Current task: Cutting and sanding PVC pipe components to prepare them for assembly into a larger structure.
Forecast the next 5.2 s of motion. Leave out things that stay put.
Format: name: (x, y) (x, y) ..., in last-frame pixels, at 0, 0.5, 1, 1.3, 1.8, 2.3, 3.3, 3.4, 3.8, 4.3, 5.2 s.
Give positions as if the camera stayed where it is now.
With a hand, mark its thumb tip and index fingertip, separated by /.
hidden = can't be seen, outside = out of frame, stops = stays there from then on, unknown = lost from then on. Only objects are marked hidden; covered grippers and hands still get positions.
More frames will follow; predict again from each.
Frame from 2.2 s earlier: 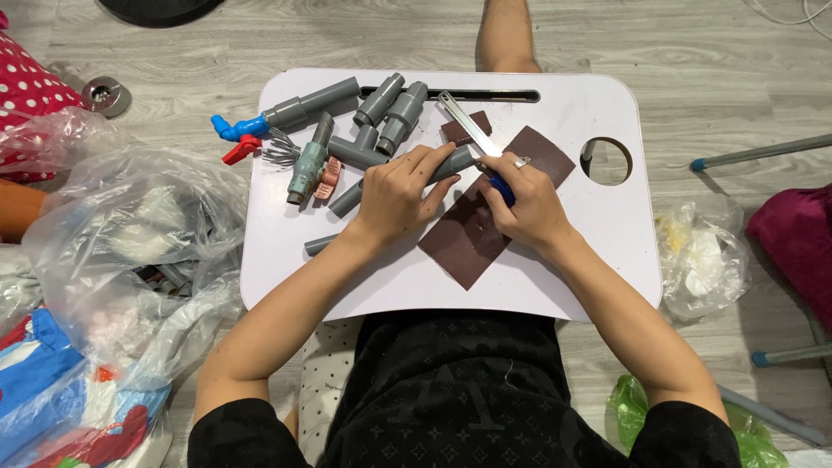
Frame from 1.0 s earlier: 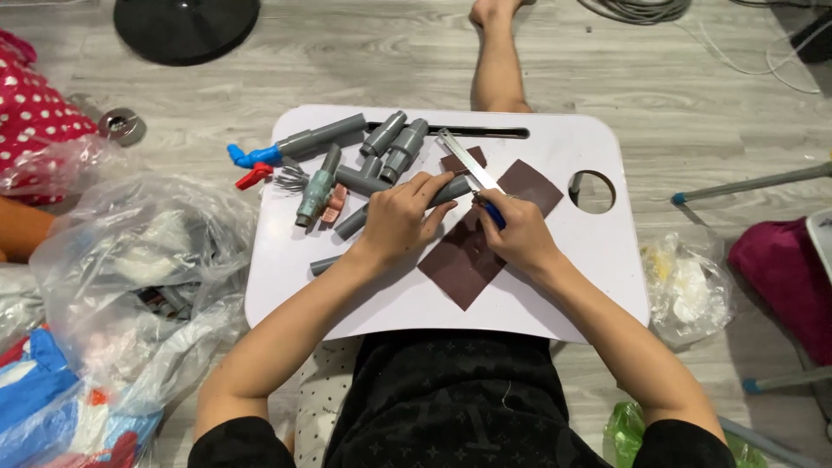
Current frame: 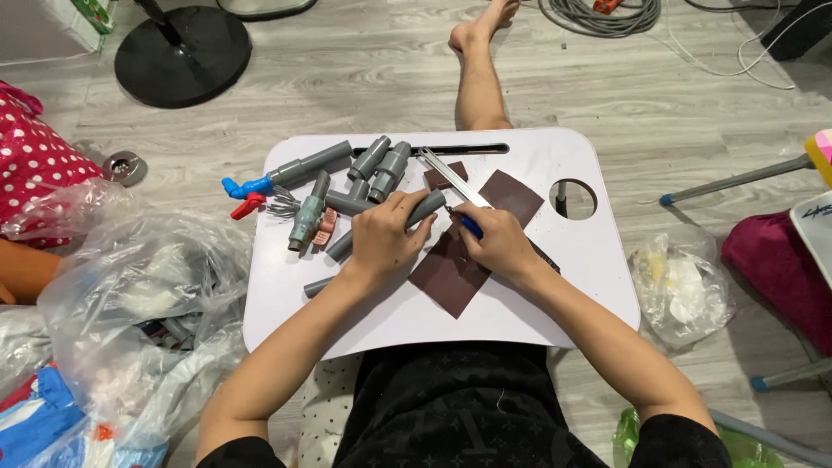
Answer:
blue-handled flush cutters: (467, 222) (476, 226) (481, 221) (481, 222) (480, 227) (482, 226) (484, 231) (483, 228) stops
left hand: (435, 213)/(427, 191) (433, 207)/(422, 186) (439, 213)/(431, 191) (440, 218)/(434, 195) (436, 216)/(432, 193) (439, 220)/(435, 197) (437, 220)/(437, 201) (437, 219)/(436, 200) (438, 219)/(430, 202) stops
right hand: (463, 222)/(456, 209) (471, 227)/(463, 207) (469, 225)/(465, 207) (470, 224)/(463, 206) (470, 228)/(462, 208) (463, 223)/(459, 204) (467, 229)/(462, 206) (468, 228)/(464, 204) (470, 220)/(466, 195) (465, 221)/(462, 202) (468, 221)/(469, 203)

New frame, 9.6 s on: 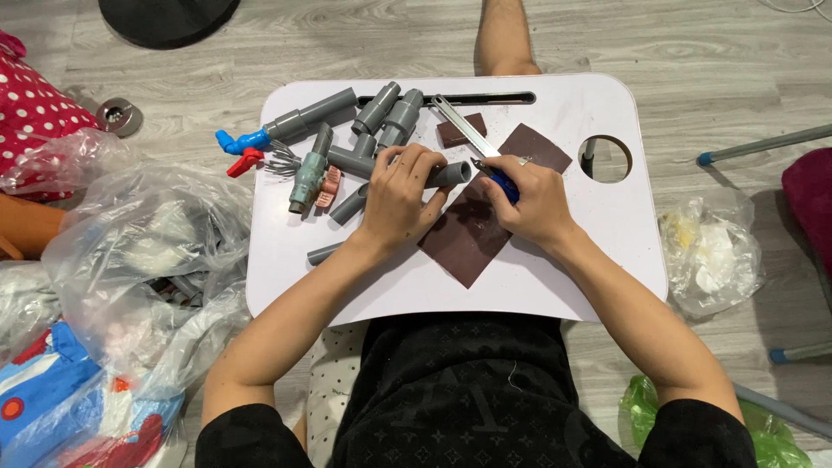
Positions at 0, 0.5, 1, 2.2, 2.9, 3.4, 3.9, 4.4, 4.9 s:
left hand: (450, 182)/(445, 165) (445, 182)/(442, 165) (441, 182)/(439, 161) (437, 177)/(431, 152) (444, 177)/(434, 154) (449, 182)/(442, 157) stops

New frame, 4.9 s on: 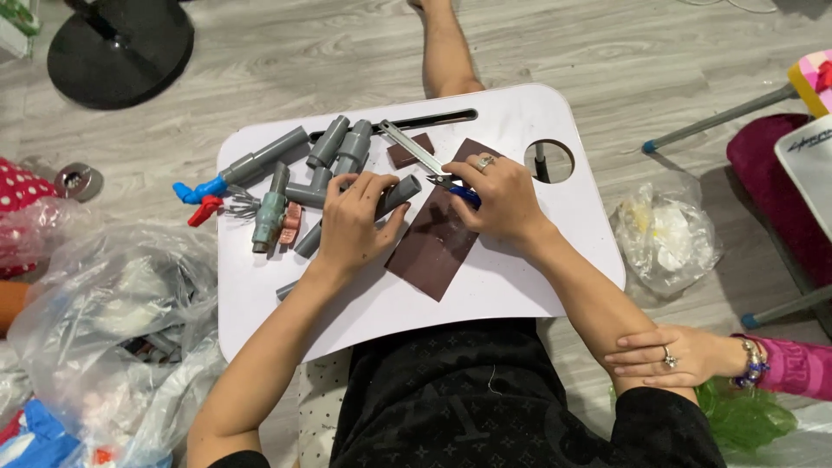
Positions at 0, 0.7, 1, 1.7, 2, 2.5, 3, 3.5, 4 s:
short gray PVC pipe: (397, 195) (395, 194) (392, 193) (393, 190) (392, 188) (390, 187) (392, 186) (381, 182) (395, 192)
blue-handled flush cutters: (460, 191) (467, 196) (476, 190) (560, 174) (559, 161) (523, 185) (544, 200) (605, 238) (453, 156)
left hand: (406, 203)/(398, 181) (407, 202)/(398, 180) (402, 202)/(394, 179) (403, 199)/(394, 177) (402, 196)/(393, 175) (400, 193)/(391, 174) (401, 192)/(393, 171) (391, 192)/(383, 170) (402, 202)/(397, 174)
right hand: (448, 190)/(447, 170) (453, 196)/(452, 175) (462, 188)/(461, 169) (542, 168)/(539, 151) (537, 162)/(529, 144) (495, 175)/(495, 154) (512, 191)/(512, 164) (581, 218)/(586, 202) (441, 151)/(441, 119)

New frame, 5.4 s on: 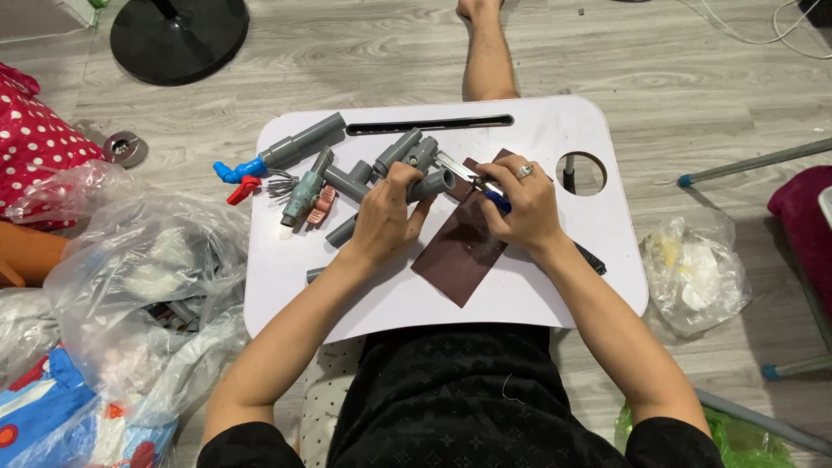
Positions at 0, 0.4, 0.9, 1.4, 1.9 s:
left hand: (431, 193)/(419, 174) (437, 197)/(432, 175) stops

